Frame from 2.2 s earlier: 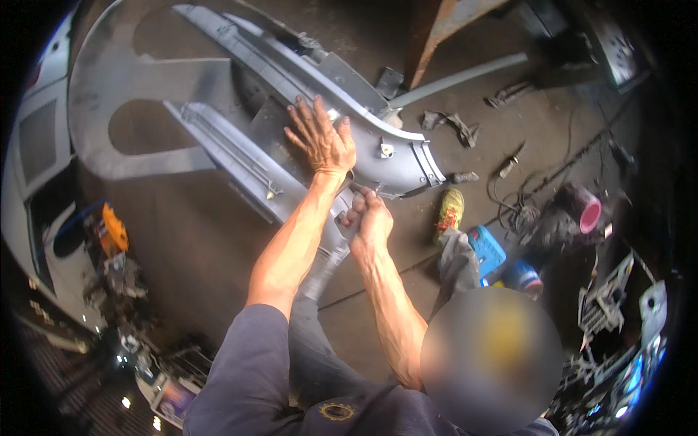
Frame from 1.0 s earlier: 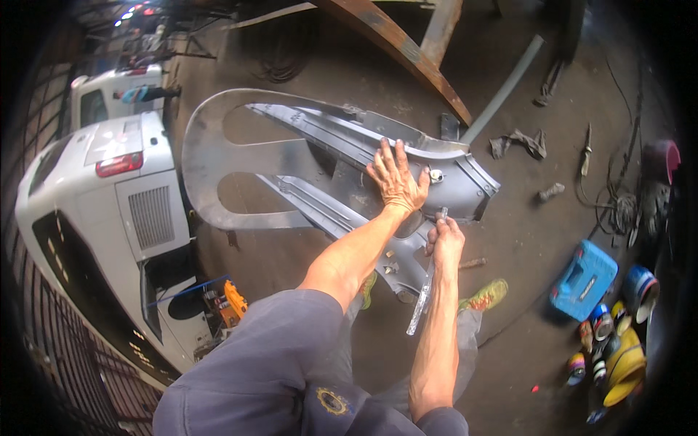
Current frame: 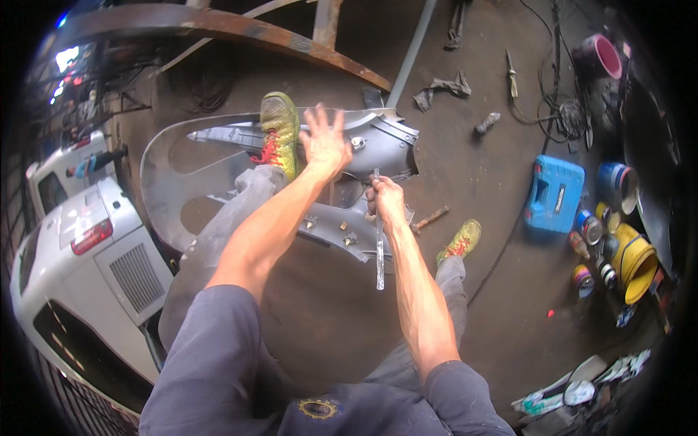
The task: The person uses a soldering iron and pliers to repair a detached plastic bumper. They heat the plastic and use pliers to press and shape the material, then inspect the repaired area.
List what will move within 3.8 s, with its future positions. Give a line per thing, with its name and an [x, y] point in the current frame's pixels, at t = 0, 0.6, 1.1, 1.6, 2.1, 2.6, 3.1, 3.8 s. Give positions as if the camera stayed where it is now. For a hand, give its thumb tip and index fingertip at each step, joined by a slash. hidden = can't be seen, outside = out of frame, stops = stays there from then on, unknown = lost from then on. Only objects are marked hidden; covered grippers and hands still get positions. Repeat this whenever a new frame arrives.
large curved gray plastic trim panel: [351, 142] [364, 154] [358, 161] [353, 157] stops
long flat metal blade: [380, 231] [380, 243] [367, 237] [370, 243] [365, 237] [360, 236] [367, 236] [358, 238]
left hand: [352, 147]/[337, 113] [385, 133]/[370, 112] [384, 161]/[404, 121] [386, 152]/[399, 120] [385, 150]/[398, 119] [387, 147]/[391, 117] stops

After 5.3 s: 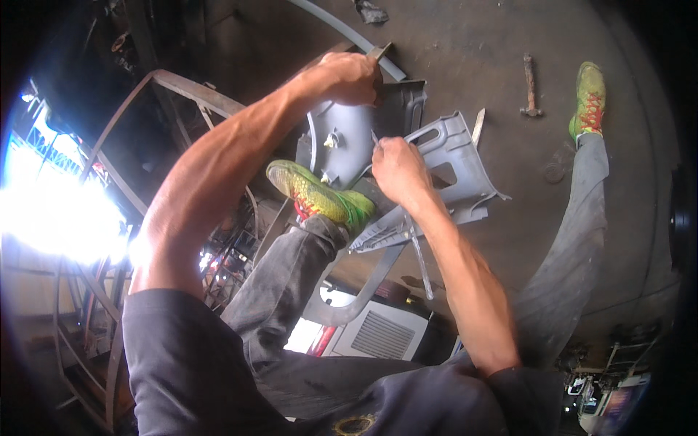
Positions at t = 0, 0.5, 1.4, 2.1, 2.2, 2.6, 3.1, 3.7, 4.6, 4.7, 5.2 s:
long flat metal blade: [409, 221] [412, 227] [417, 223] [420, 225] [416, 210] [419, 217] [419, 209] [423, 211] [428, 218] [417, 200] [430, 211]
left hand: [373, 100]/[372, 91] [380, 101]/[371, 92] [354, 127]/[321, 98] [346, 119]/[334, 110] [344, 118]/[334, 110] stops
right hand: [377, 150]/[384, 163] [380, 153]/[384, 165] [386, 157]/[391, 167] [388, 152]/[394, 161] [388, 148]/[392, 159] [384, 149]/[393, 159] [385, 145]/[390, 153] [391, 147]/[398, 154] [390, 149]/[399, 155] [383, 138]/[392, 144] [387, 142]/[396, 148]

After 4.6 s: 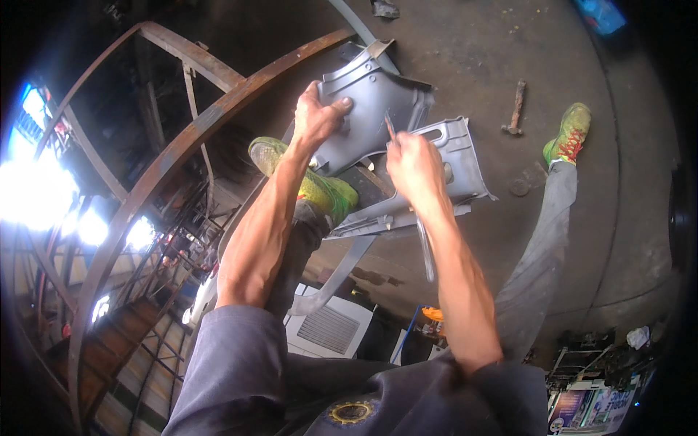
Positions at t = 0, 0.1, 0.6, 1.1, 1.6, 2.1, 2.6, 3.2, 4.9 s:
long flat metal blade: [418, 216] [409, 198] [420, 210] [420, 204] [416, 191] [425, 196] [427, 199] [430, 201] [408, 210]
left hand: [348, 104]/[336, 94] [348, 104]/[335, 93] [349, 104]/[337, 92] [349, 103]/[338, 91] [350, 102]/[338, 90] [350, 103]/[337, 91] [353, 101]/[337, 88] [353, 100]/[338, 89] [379, 151]/[341, 97]
right hand: [390, 145]/[396, 153] [384, 133]/[390, 140] [388, 138]/[393, 145] [390, 133]/[396, 138] [389, 122]/[394, 129] [389, 127]/[394, 136] [390, 125]/[394, 135] [392, 127]/[395, 138] [398, 173]/[399, 150]

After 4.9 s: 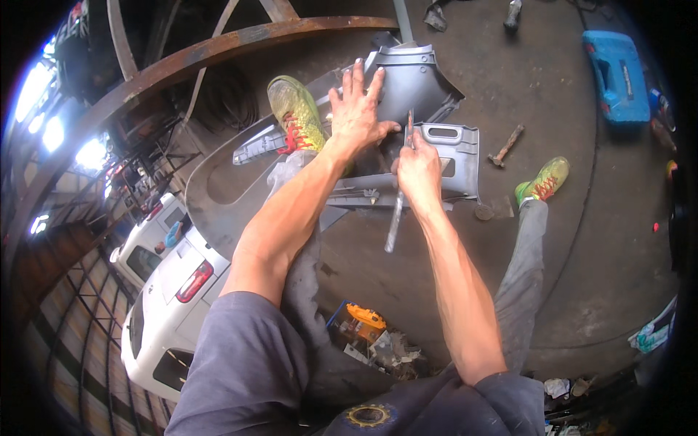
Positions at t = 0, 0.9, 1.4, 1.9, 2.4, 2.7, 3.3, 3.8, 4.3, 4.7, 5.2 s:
large curved gray plastic trim panel: [387, 98] [390, 99] [395, 96] [391, 95] [403, 84] [403, 80] [403, 72] [402, 72] [400, 72] [403, 82] [402, 86]
long flat metal blade: [401, 187] [404, 193] [428, 221] [500, 205] [473, 197] [452, 175] [429, 172] [426, 176] [456, 172] [464, 175] [460, 168]
left hand: [391, 129]/[381, 70] [399, 123]/[390, 67] [397, 122]/[388, 66] [394, 66]/[375, 46] [398, 44]/[378, 35] [388, 81]/[358, 44] [403, 78]/[365, 46] [404, 76]/[368, 46] [412, 81]/[369, 48] [425, 61]/[384, 33] [429, 54]/[386, 30]
right hand: [407, 152]/[410, 134] [409, 162]/[416, 143] [433, 190]/[441, 159] [501, 196]/[510, 174] [472, 178]/[478, 164] [451, 159]/[459, 145] [433, 153]/[439, 129] [428, 151]/[438, 129] [452, 141]/[452, 116] [449, 131]/[451, 114] [443, 116]/[443, 100]

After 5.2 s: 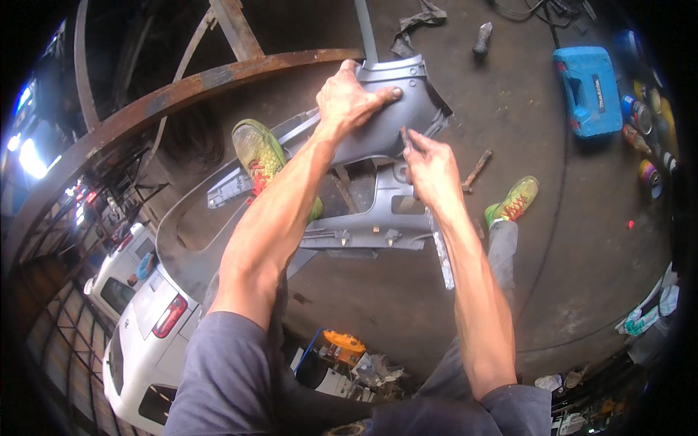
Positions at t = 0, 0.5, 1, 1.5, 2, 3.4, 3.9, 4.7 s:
large curved gray plastic trim panel: [369, 129] [364, 134] [359, 136] [358, 135] [351, 130] stops
long flat metal blade: [430, 213] [446, 221] [441, 216] [438, 213] [456, 211] [458, 212] [457, 215] [453, 220]
left hand: [396, 95]/[352, 68] [393, 101]/[352, 73] [384, 111]/[353, 72] [372, 96]/[340, 67] [383, 139]/[392, 140] [398, 134]/[402, 129] stops

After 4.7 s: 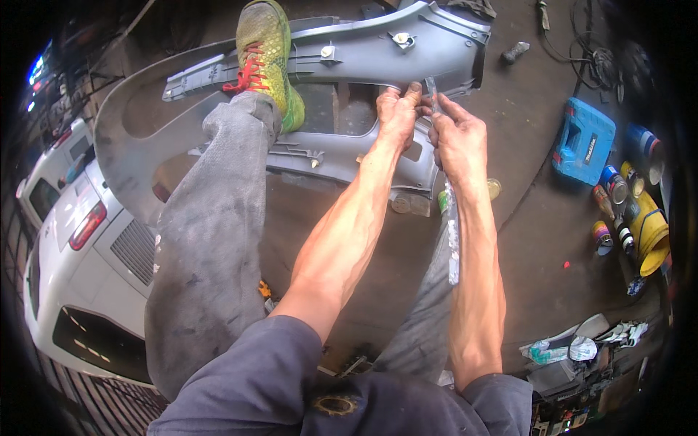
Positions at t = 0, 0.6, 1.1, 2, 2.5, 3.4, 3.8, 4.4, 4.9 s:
large curved gray plastic trim panel: [376, 59] [364, 53] [364, 53] [364, 53] [364, 53] [364, 53] [397, 57] [391, 98] [383, 102]
long flat metal blade: [449, 183] [480, 274] [463, 318] [464, 335] hidden hidden hidden [560, 141] [560, 141]
corded soldering iron: [543, 15] [543, 15] [543, 15] [543, 15] [543, 15] [543, 15] [543, 15] [546, 9] outside
left hand: [419, 81]/[422, 81] [412, 89]/[387, 84] [511, 271]/[526, 262] [376, 308]/[370, 288] [476, 343]/[477, 320] [516, 171]/[506, 162] [463, 91]/[453, 87] [427, 139]/[420, 137] [423, 146]/[414, 146]
right hand: [439, 110]/[440, 94] [496, 248]/[506, 227] [475, 304]/[480, 291] [475, 324]/[471, 324] [563, 367]/[568, 349] [635, 195]/[624, 199] [554, 70]/[551, 67] [541, 12]/[545, 18] [536, 2]/[536, 3]

